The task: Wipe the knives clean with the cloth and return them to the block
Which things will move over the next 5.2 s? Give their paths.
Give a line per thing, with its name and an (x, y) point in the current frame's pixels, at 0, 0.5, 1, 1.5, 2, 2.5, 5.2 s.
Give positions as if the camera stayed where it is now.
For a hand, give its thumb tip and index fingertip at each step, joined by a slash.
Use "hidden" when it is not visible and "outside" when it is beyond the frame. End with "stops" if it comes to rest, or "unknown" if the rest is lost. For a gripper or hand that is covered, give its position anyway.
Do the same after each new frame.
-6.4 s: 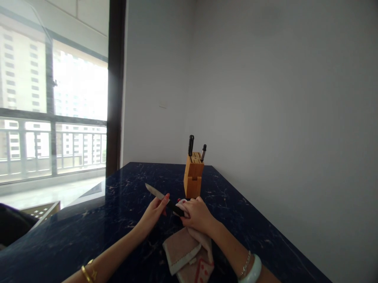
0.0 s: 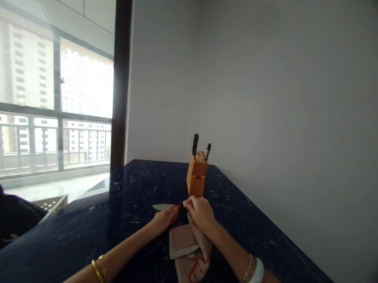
pink cloth with red pattern: (191, 246) (191, 247) (191, 247) (191, 245) (194, 235) stops
right hand: (188, 204)/(188, 205) (187, 204)/(187, 205) (187, 208)/(187, 208) (187, 207)/(186, 207) (200, 206)/(199, 208) stops

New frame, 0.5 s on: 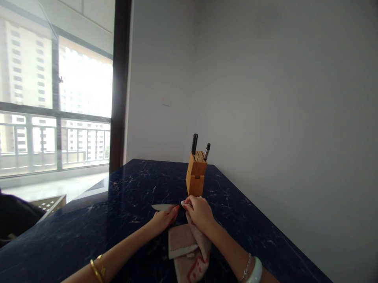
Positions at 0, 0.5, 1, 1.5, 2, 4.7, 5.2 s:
pink cloth with red pattern: (190, 246) (190, 246) (190, 245) (193, 234) stops
right hand: (186, 203)/(186, 204) (186, 207)/(186, 207) (186, 207)/(185, 207) (199, 206)/(198, 208) (199, 207)/(198, 210) (199, 205)/(197, 207) (182, 209)/(184, 200)

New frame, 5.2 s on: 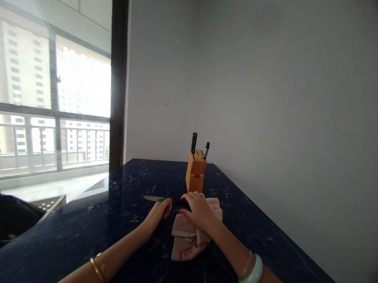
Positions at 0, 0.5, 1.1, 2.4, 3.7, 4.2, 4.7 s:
black-handled kitchen knife: (167, 200) (177, 190) (170, 194) (166, 197) (170, 200) stops
pink cloth with red pattern: (193, 232) (193, 232) (193, 232) (193, 233) (189, 240) stops
left hand: (171, 197)/(169, 214) (175, 198)/(173, 213) (170, 193)/(172, 197) (168, 195)/(168, 203) (175, 200)/(174, 212) (175, 200)/(174, 210) (174, 200)/(172, 213)
right hand: (181, 208)/(183, 199) (187, 198)/(184, 197) (181, 204)/(178, 206) (197, 201)/(195, 205) (183, 204)/(182, 204) stops

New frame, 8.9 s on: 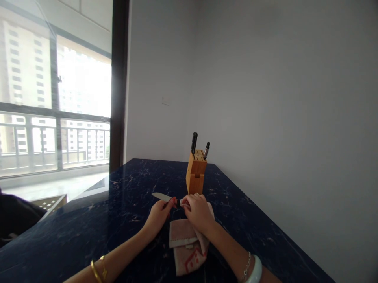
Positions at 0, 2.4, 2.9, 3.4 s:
right hand: (186, 205)/(184, 204) (196, 208)/(194, 210) (187, 205)/(186, 206) (185, 206)/(183, 205)

